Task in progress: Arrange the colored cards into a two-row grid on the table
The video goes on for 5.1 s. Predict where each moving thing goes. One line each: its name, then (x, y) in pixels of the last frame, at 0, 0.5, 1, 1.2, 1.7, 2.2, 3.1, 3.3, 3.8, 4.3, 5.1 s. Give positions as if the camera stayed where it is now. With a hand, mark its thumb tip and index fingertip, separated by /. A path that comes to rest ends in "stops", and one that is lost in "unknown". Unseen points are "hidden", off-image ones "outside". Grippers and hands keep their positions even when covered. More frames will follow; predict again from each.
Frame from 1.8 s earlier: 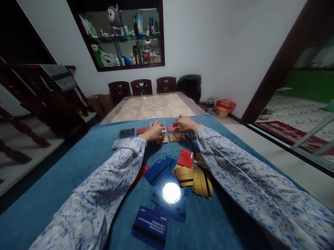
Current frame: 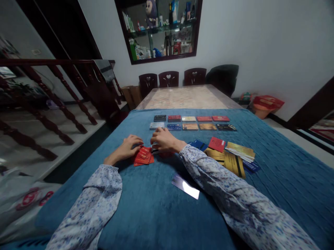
red card with gold lettering: (145, 153) (140, 152) (140, 152) (140, 152) (140, 151) (143, 148) (148, 147) (150, 147) (158, 145) (170, 141) (190, 131)
left hand: (140, 147)/(144, 146) (135, 154)/(142, 146) (135, 155)/(143, 145) (136, 155)/(143, 146) (137, 154)/(140, 148) (139, 153)/(141, 147) (142, 152)/(143, 146) (144, 153)/(145, 146) (152, 151)/(153, 145) (165, 146)/(164, 140) (183, 136)/(183, 132)
right hand: (153, 148)/(152, 145) (144, 159)/(149, 152) (146, 158)/(148, 152) (146, 158)/(147, 153) (143, 159)/(148, 152) (149, 154)/(153, 149) (156, 151)/(158, 146) (159, 152)/(160, 145) (168, 152)/(168, 142) (179, 146)/(180, 139) (198, 135)/(198, 132)

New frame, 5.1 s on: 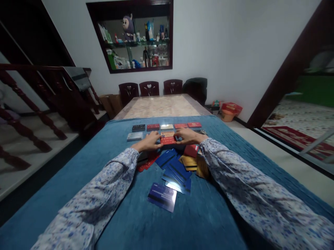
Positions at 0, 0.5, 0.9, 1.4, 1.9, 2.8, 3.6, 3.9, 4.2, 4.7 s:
red card with gold lettering: (168, 140) (176, 134) (179, 130) (180, 127) (180, 126) (180, 126) (180, 126) stops
left hand: (162, 146)/(162, 141) (170, 138)/(169, 136) (173, 134)/(173, 131) (175, 130)/(174, 128) (176, 129)/(175, 128) (175, 129)/(174, 128) (174, 128)/(174, 127) (169, 127)/(171, 127) (163, 129)/(164, 132) (136, 139)/(138, 141)
right hand: (175, 144)/(176, 140) (183, 136)/(184, 135) (185, 133)/(186, 131) (186, 130)/(186, 127) (187, 128)/(186, 127) (188, 128)/(184, 126) (187, 126)/(181, 124) (183, 125)/(181, 125) (177, 125)/(176, 127) (161, 136)/(159, 138)

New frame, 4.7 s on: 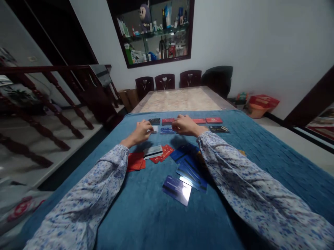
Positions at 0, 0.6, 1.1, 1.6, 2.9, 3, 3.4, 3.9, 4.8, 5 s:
left hand: (151, 131)/(153, 134) (125, 142)/(127, 144) (125, 150)/(129, 152) (131, 160)/(134, 157) (130, 164)/(134, 156) (130, 164)/(135, 157) (130, 163)/(135, 155) (128, 158)/(133, 157) (131, 162)/(134, 154) (130, 162)/(133, 154)
right hand: (175, 130)/(174, 132) (148, 149)/(147, 148) (142, 161)/(143, 158) (140, 164)/(142, 158) (142, 161)/(141, 154) (142, 161)/(140, 154) (142, 161)/(141, 153) (141, 163)/(144, 157) (145, 158)/(143, 151) (145, 158)/(144, 151)

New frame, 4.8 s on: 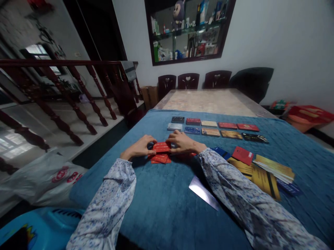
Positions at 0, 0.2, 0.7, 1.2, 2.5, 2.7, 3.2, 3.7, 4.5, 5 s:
red card with gold lettering: (162, 147) (162, 147) (164, 147) (177, 147) (225, 131) (228, 127) (230, 123) (228, 121) stops
left hand: (155, 153)/(158, 146) (154, 153)/(157, 146) (157, 152)/(159, 147) (168, 151)/(170, 145) (214, 135)/(213, 132) (217, 132)/(214, 129) (221, 126)/(218, 123) stops
right hand: (169, 152)/(167, 145) (169, 151)/(167, 145) (172, 152)/(171, 146) (187, 152)/(185, 145) (232, 139)/(231, 134) (234, 134)/(233, 131) (239, 127)/(235, 126) (236, 125)/(232, 124) stops

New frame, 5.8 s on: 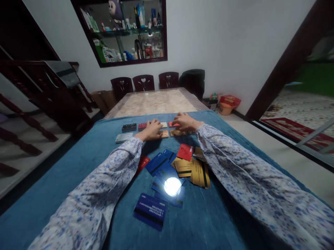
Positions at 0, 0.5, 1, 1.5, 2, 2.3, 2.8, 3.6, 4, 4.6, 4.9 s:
blue card: (156, 162) (156, 162) (156, 162) (161, 157) (162, 157) (161, 156) (162, 154) (156, 148) stops
left hand: (161, 134)/(162, 131) (153, 150)/(156, 143) (156, 165)/(156, 155) (158, 157)/(160, 153) (161, 160)/(158, 158) (160, 161)/(155, 162) (153, 153)/(155, 158) (146, 150)/(153, 145) (148, 153)/(152, 145) stops
right hand: (176, 130)/(172, 127) (171, 143)/(166, 139) (164, 154)/(158, 150) (169, 154)/(158, 151) (170, 154)/(161, 151) (171, 154)/(162, 151) (166, 146)/(163, 147) (167, 147)/(160, 140) (166, 146)/(159, 138) (165, 149)/(160, 138) (164, 150)/(160, 139)

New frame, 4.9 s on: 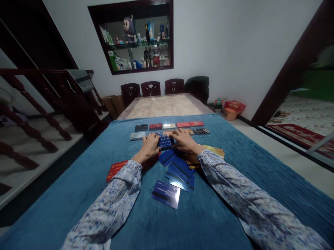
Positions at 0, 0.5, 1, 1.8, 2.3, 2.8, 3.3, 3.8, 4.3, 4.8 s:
blue card: (165, 142) (157, 137) (153, 134) (154, 134) (154, 134) (152, 135) stops
left hand: (159, 148)/(161, 141) (150, 143)/(154, 137) (148, 139)/(151, 136) (148, 140)/(150, 138) (148, 140)/(151, 138) (146, 140)/(149, 137) (139, 145)/(144, 140) (137, 157)/(141, 153) (139, 164)/(140, 163) (139, 164)/(140, 164)
right hand: (173, 146)/(169, 137) (164, 142)/(163, 136) (160, 139)/(159, 135) (161, 140)/(160, 136) (162, 140)/(159, 135) (161, 140)/(159, 135) (154, 133)/(155, 136) (152, 149)/(148, 147) (151, 160)/(149, 158) (151, 160)/(148, 157)

